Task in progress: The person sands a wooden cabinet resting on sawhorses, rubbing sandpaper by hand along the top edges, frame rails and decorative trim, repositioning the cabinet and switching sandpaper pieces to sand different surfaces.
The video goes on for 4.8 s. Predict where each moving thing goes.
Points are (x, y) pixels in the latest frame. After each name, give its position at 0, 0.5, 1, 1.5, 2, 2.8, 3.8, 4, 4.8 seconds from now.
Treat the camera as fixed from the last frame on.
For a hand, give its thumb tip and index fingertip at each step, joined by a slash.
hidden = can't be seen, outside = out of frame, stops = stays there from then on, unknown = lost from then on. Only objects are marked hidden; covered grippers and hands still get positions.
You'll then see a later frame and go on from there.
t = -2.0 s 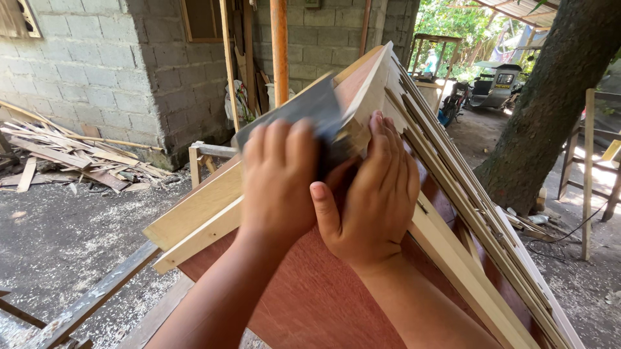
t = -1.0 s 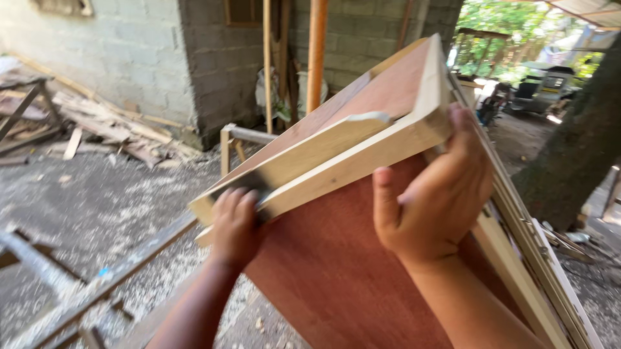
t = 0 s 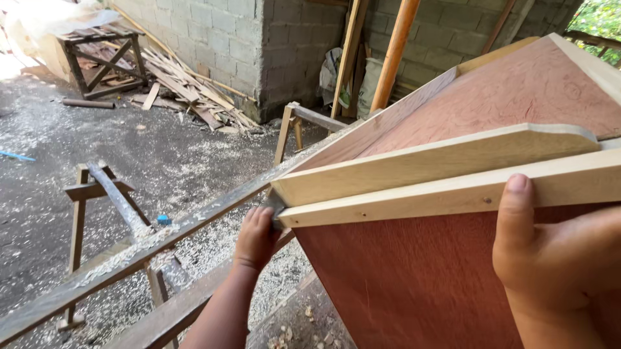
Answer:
dark folded sandpaper sheet: (274, 208) (262, 227) (265, 214) (275, 228) (276, 230) (262, 204) (267, 208) (282, 230) (270, 221)
left hand: (284, 223)/(274, 210) (251, 209)/(262, 208) (257, 213)/(278, 204) (264, 223)/(281, 207) (268, 223)/(287, 208) (272, 214)/(284, 205) (261, 217)/(278, 200) (271, 221)/(290, 205) (272, 229)/(287, 215)
right hand: (514, 208)/outside (471, 231)/(600, 214) (328, 309)/(346, 248) (334, 295)/(340, 248) (335, 291)/(341, 246) (338, 281)/(341, 244) stops

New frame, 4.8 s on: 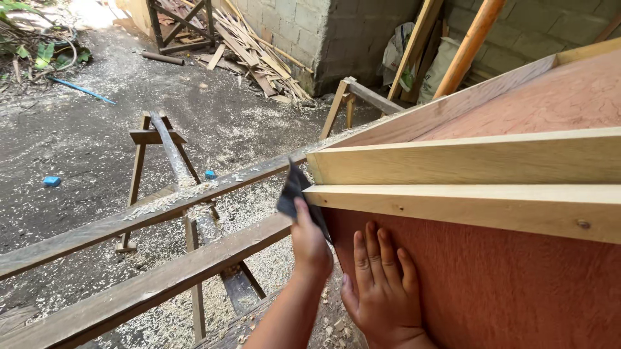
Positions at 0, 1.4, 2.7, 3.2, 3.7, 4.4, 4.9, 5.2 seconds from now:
dark folded sandpaper sheet: (296, 196) (314, 223) (351, 178) (361, 176) (459, 191) (517, 176) (488, 153) (317, 183)
left hand: (296, 204)/(314, 192) (306, 210)/(312, 204) (354, 209)/(351, 186) (357, 198)/(362, 179) (437, 219)/(463, 182) (501, 239)/(559, 185) (465, 201)/(531, 163) (317, 193)/(325, 173)
right hand: (348, 274)/(363, 232) (350, 273)/(362, 230) (352, 269)/(363, 229) (381, 281)/(413, 236) (588, 307)/outside outside (579, 242)/outside (545, 223)/outside

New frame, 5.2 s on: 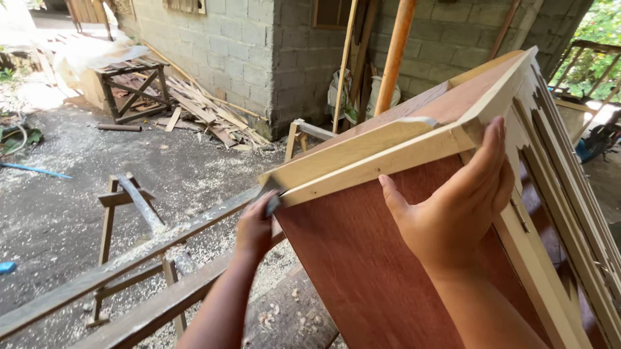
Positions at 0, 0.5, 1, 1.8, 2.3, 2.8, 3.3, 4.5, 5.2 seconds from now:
dark folded sandpaper sheet: (271, 196) (452, 120) (444, 122) (438, 124) (449, 124) (298, 164) (377, 151) (335, 161) (303, 163)
left hand: (272, 204)/(276, 187) (439, 129)/(451, 113) (438, 117)/(451, 114) (450, 125)/(466, 107) (428, 135)/(445, 122) (305, 163)/(310, 163) (373, 159)/(389, 158) (333, 164)/(348, 151) (312, 190)/(334, 175)
right hand: (385, 174)/(490, 130) (390, 169)/(501, 132) (388, 170)/(507, 137) (380, 171)/(510, 138) (385, 172)/(509, 140) (390, 172)/(508, 139) (392, 170)/(508, 156) (420, 186)/(506, 177) (436, 184)/(527, 177)

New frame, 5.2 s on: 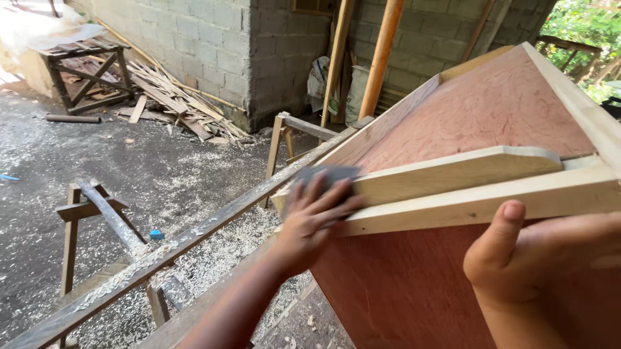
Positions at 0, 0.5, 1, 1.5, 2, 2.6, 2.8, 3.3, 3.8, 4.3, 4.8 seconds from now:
dark folded sandpaper sheet: (328, 181) (365, 183) (433, 162) (409, 179) (303, 185) (365, 173) (317, 182) (501, 149) (393, 172) (525, 145) (602, 120)
left hand: (340, 213)/(365, 195) (366, 202)/(394, 186) (415, 203)/(442, 179) (410, 194)/(420, 170) (309, 173)/(324, 178) (360, 184)/(377, 172) (321, 183)/(333, 178) (491, 200)/(536, 176) (412, 212)/(429, 181) (549, 173)/(577, 117) (611, 137)/outside
right hand: (505, 215)/outside (486, 205)/outside (502, 213)/outside (506, 213)/outside (510, 214)/outside (510, 215)/outside (513, 214)/outside outside outside (593, 253)/(596, 199) (603, 256)/(602, 197)

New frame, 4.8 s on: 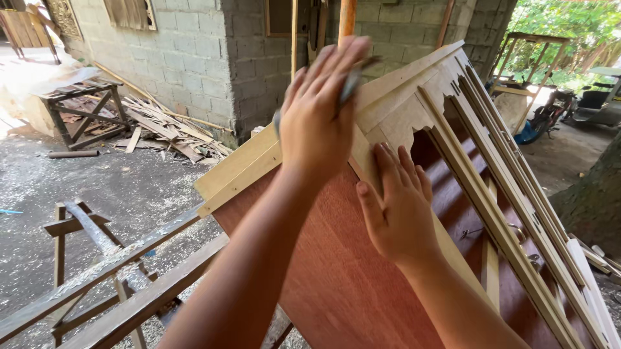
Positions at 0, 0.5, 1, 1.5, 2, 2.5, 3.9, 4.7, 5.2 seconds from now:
dark folded sandpaper sheet: (342, 89) (478, 180) (360, 106) (347, 126) (358, 116) (358, 81) (361, 68) (376, 75) (365, 147)
left hand: (351, 99)/(358, 69) (471, 133)/(455, 119) (289, 112)/(284, 102) (298, 115)/(301, 114) (300, 112)/(303, 114) (299, 108)/(304, 122) (294, 107)/(300, 121) (294, 109)/(300, 122) (293, 110)/(296, 127)
right hand: (364, 183)/(382, 146) (495, 177)/(500, 154) (362, 140)/(374, 112) (309, 150)/(309, 92) (317, 140)/(318, 80) (322, 122)/(329, 68) (364, 83)/(359, 113) (377, 94)/(377, 119) (361, 166)/(378, 121)

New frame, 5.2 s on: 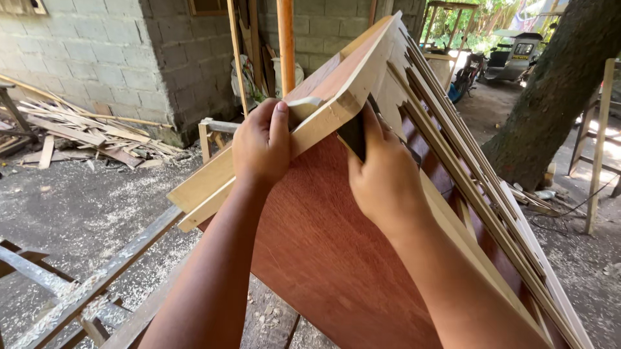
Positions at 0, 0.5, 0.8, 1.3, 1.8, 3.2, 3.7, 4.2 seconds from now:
dark folded sandpaper sheet: (359, 134) (368, 140) (362, 133) (395, 165) (448, 230) (540, 248) (504, 214) (484, 212)
left hand: (281, 104)/(282, 121) (281, 104)/(284, 115) (279, 104)/(283, 116) (277, 104)/(279, 114) (304, 113)/(288, 72) (466, 250)/(483, 194) (480, 200)/(512, 197) (484, 202)/(484, 196)
right hand: (358, 153)/(367, 107) (359, 151)/(364, 107) (357, 150)/(363, 110) (373, 183)/(388, 142) (434, 231)/(441, 208) outside/(569, 212) outside/(614, 186) (516, 225)/(501, 215)

